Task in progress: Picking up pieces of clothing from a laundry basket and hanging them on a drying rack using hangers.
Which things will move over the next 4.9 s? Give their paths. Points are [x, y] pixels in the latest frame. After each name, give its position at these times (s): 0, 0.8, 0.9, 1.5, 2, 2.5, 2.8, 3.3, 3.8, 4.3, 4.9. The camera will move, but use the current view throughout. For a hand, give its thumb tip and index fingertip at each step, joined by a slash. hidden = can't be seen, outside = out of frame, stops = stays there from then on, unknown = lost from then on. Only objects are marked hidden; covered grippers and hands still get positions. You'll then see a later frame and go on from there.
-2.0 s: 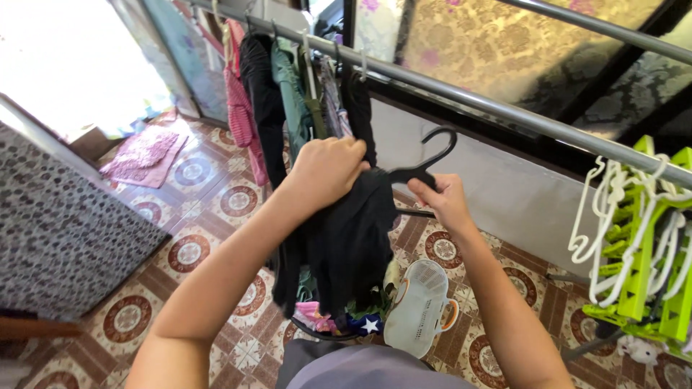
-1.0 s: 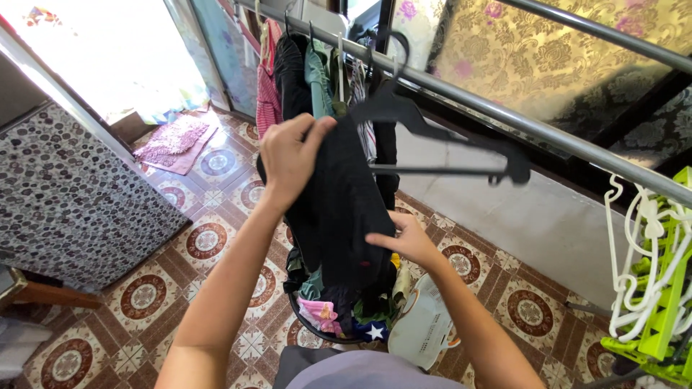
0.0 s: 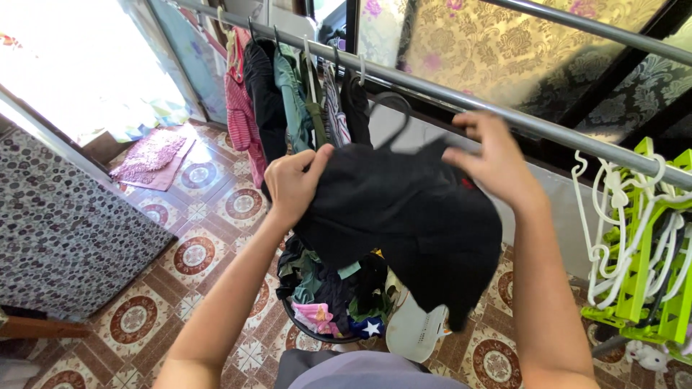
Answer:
black shorts with red logo: [400, 216] [400, 229] [421, 231] [490, 246] [414, 172] [398, 136] [383, 140] stops
black plastic hanger: [384, 151] [417, 172] [438, 173] [500, 176] [427, 109] [402, 99] [394, 90] stops
left hand: [335, 153]/[311, 175] [356, 177]/[346, 172] [373, 180]/[368, 174] [446, 175]/[446, 165] [406, 144]/[397, 107] [392, 160]/[386, 134] [356, 169]/[363, 154] [282, 254]/[286, 250] [277, 278]/[279, 277] [279, 288]/[282, 285] [282, 287]/[285, 284]
right hand: [452, 148]/[464, 124] [460, 209]/[476, 204] [483, 219]/[502, 213] [543, 244]/[556, 237] [430, 163]/[440, 156] [398, 145]/[410, 136] [358, 155]/[359, 145] [289, 233]/[285, 229] [307, 251]/[302, 246] [309, 244]/[301, 232] [313, 242]/[317, 236]

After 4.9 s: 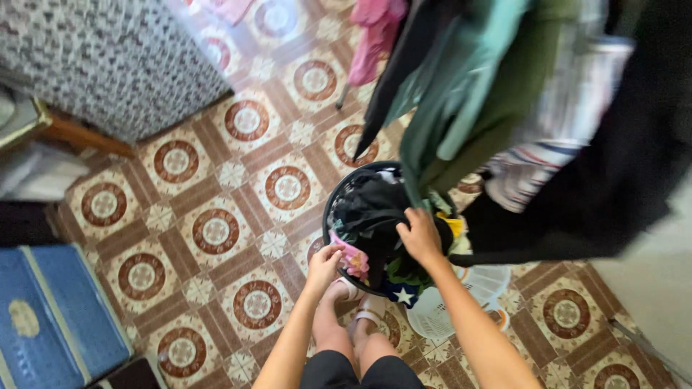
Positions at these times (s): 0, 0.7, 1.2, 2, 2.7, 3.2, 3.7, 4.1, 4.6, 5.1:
black shorts with white label: [381, 211] [512, 353] outside outside outside outside outside outside outside outside
left hand: [341, 253]/[344, 248] [394, 253]/[402, 238] [468, 307]/[478, 263] outside outside outside outside outside outside outside
right hand: [402, 225]/[408, 215] [630, 330]/[628, 308] outside outside unknown

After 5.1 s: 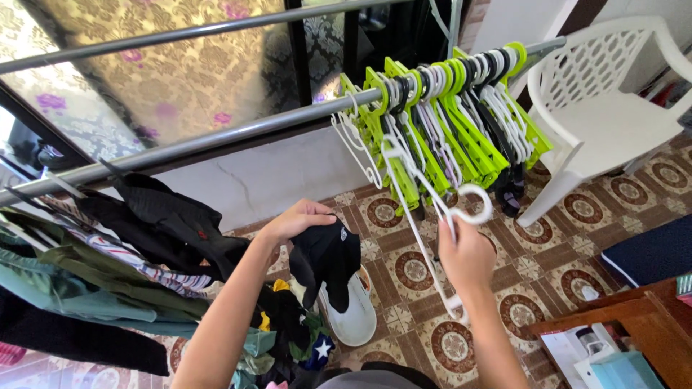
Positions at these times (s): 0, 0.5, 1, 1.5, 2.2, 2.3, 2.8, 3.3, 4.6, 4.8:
black shorts with white label: [324, 257] [318, 273] [321, 290] [299, 295] [248, 307] [237, 320] [213, 357] [224, 359] [268, 303] [288, 290]
white plastic hanger: [430, 221] [432, 250] [376, 239] [340, 245] [254, 248] [249, 257] [190, 294] [168, 342] [253, 255] [281, 243]
left hand: [333, 220]/[336, 226] [324, 237]/[328, 238] [322, 255]/[316, 256] [315, 254]/[327, 236] [214, 277]/[209, 262] [205, 287]/[201, 273] [134, 344]/[127, 337] outside [134, 323]/[139, 311] [176, 300]/[177, 287]
right hand: [439, 224]/[437, 228] [452, 256]/[451, 249] [393, 235]/[389, 234] [349, 246]/[339, 239] [283, 235]/[289, 222] [267, 259]/[265, 253] [250, 320]/[252, 312] [289, 280]/[287, 279] [287, 241]/[298, 245] [317, 252]/[325, 239]

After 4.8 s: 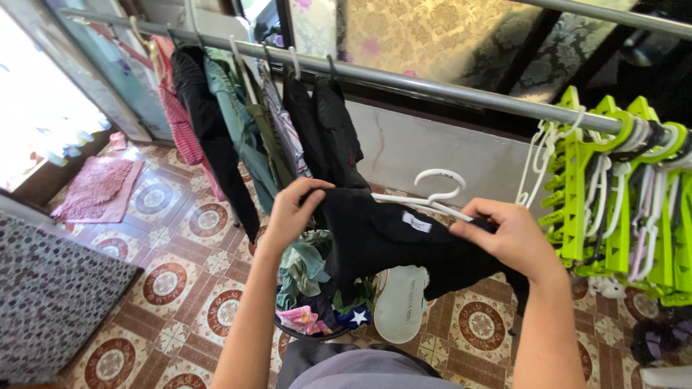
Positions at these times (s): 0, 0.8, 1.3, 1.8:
black shorts with white label: [405, 246] [435, 223] [387, 174] [356, 181]
white plastic hanger: [424, 206] [449, 168] [381, 102] [345, 106]
left hand: [321, 194]/[327, 185] [361, 182]/[350, 168] [361, 194]/[352, 175] [317, 211]/[311, 194]
right hand: [453, 234]/[465, 229] [468, 192]/[473, 196] [388, 127]/[385, 120] [352, 133]/[355, 113]

